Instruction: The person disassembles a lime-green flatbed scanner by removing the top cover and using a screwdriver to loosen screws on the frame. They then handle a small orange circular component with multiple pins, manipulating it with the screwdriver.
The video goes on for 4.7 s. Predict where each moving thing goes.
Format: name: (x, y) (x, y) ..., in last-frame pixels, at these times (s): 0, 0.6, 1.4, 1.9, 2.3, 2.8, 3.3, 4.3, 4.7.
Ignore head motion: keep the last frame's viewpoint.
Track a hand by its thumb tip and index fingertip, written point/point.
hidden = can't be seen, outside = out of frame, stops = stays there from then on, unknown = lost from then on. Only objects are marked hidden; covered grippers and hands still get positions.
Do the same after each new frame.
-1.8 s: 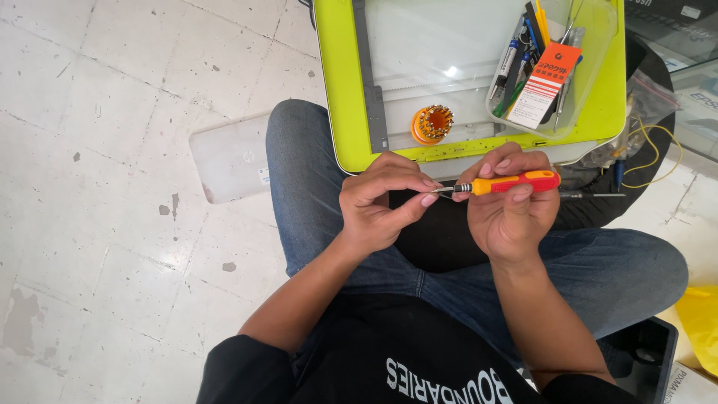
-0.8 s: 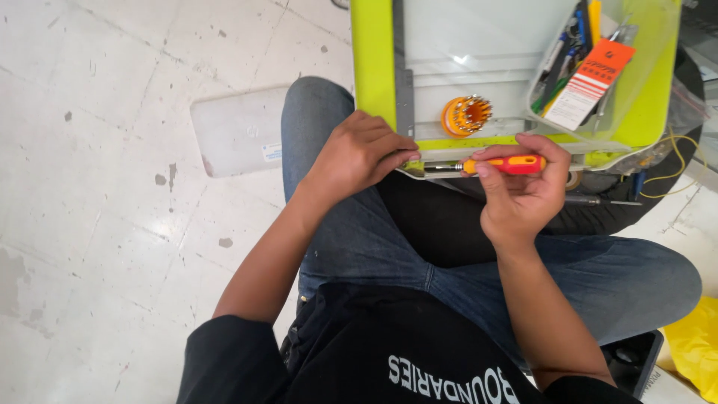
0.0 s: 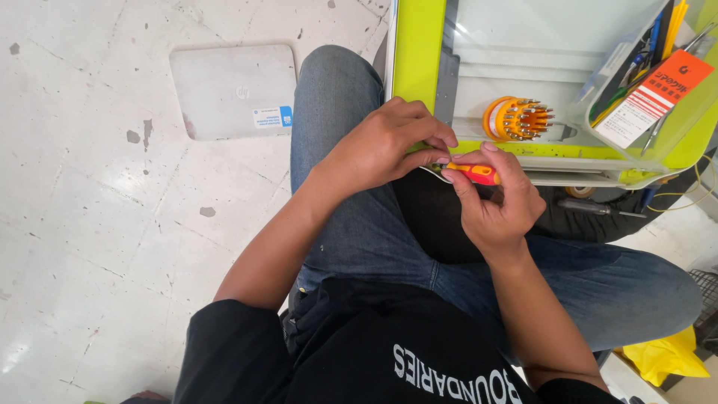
red and yellow screwdriver: (471, 173) (453, 172) (449, 176) (536, 182) (561, 185) (548, 211) (577, 176) (564, 173) (563, 170)
small metal screwdriver bit: hidden hidden hidden (476, 167) (498, 174) (541, 174) (541, 161) (543, 136) (544, 134)
left hand: (450, 160)/(455, 144) (448, 160)/(449, 145) (450, 161)/(449, 147) (457, 172)/(459, 166) (488, 179)/(493, 169) (538, 174)/(534, 164) (530, 148)/(535, 104) (510, 138)/(532, 75) (511, 137)/(529, 77)
right hand: (450, 167)/(483, 146) (454, 177)/(460, 142) (448, 180)/(452, 163) (528, 180)/(553, 177) (567, 182)/(591, 178) (521, 191)/(535, 181) (553, 142)/(559, 143) (539, 139)/(550, 140) (541, 135)/(550, 135)

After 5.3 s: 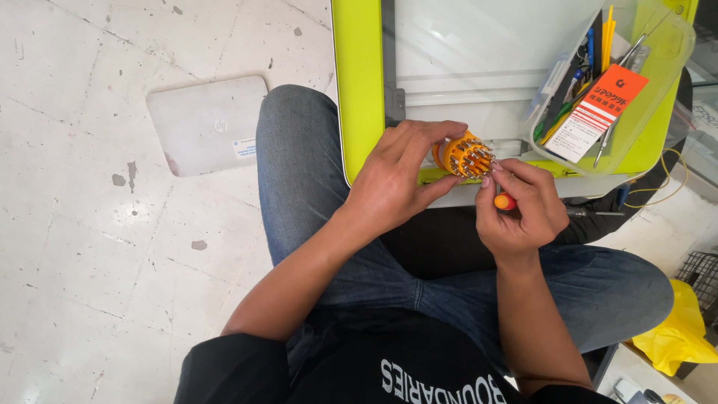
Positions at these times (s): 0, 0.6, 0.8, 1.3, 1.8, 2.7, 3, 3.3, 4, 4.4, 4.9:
left hand: (457, 174)/(460, 128) (453, 173)/(464, 138) (450, 173)/(464, 140) (449, 172)/(468, 143) (451, 175)/(472, 148) (454, 183)/(472, 146) (452, 181)/(467, 143) (456, 183)/(468, 141) (461, 182)/(461, 139) stops
right hand: (487, 170)/(491, 169) (478, 180)/(487, 177) (477, 180)/(485, 179) (473, 181)/(482, 182) (474, 182)/(483, 183) (480, 183)/(489, 182) (482, 183)/(490, 179) (484, 181)/(492, 177) (479, 178)/(491, 177) stops

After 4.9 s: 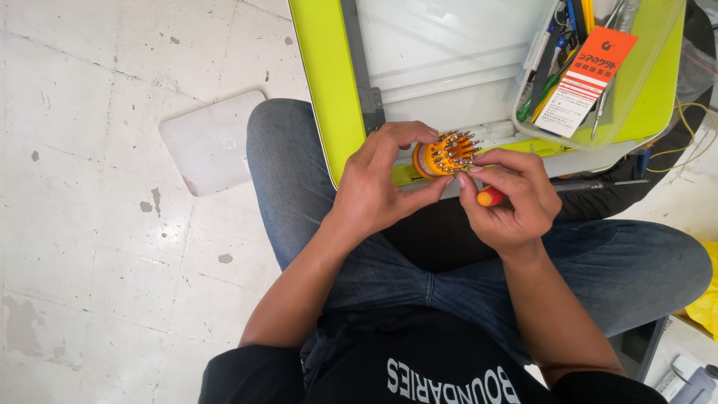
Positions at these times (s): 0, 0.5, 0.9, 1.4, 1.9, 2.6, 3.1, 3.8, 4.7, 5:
red and yellow screwdriver: (490, 195) (488, 197) (487, 197) (488, 198) (490, 197) (492, 199) (491, 198) (504, 184) (493, 191) (492, 191)
right hand: (459, 169)/(472, 169) (457, 171)/(472, 170) (456, 172)/(476, 169) (456, 171)/(475, 170) (458, 171)/(477, 161) (462, 173)/(480, 163) (460, 170)/(477, 161) (476, 159)/(487, 155) (466, 164)/(473, 163) (466, 165)/(473, 164)

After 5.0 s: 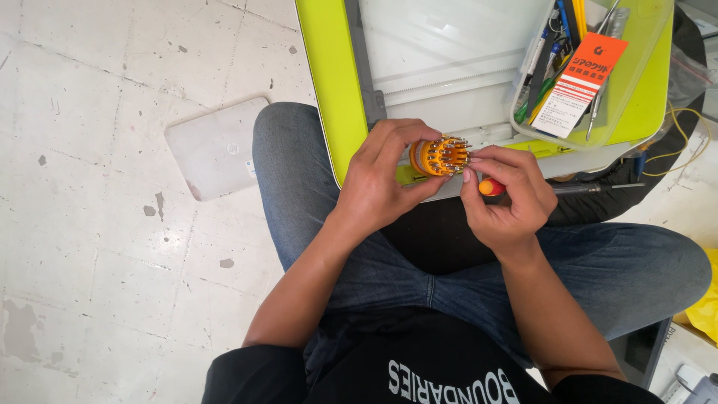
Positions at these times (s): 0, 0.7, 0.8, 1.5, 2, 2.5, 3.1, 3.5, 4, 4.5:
red and yellow screwdriver: (491, 187) (488, 190) (488, 190) (486, 194) (491, 194) (486, 199) (496, 192) (501, 189) (503, 199) (482, 207)
orange round screwdriver bit holder: (439, 157) (441, 153) (441, 153) (441, 153) (442, 153) (442, 154) (445, 158) (448, 158) (453, 172) (444, 154)
left hand: (443, 172)/(437, 133) (440, 172)/(437, 134) (439, 171)/(437, 133) (440, 174)/(435, 136) (443, 174)/(435, 137) (444, 174)/(438, 136) (449, 176)/(436, 137) (452, 183)/(433, 135) (447, 196)/(449, 145) (445, 177)/(439, 126)
right hand: (466, 163)/(473, 162) (463, 167)/(469, 164) (463, 166)/(469, 165) (460, 171)/(466, 169) (464, 172)/(473, 164) (462, 173)/(466, 168) (469, 167)/(478, 156) (473, 167)/(485, 158) (472, 175)/(485, 164) (455, 185)/(474, 167)

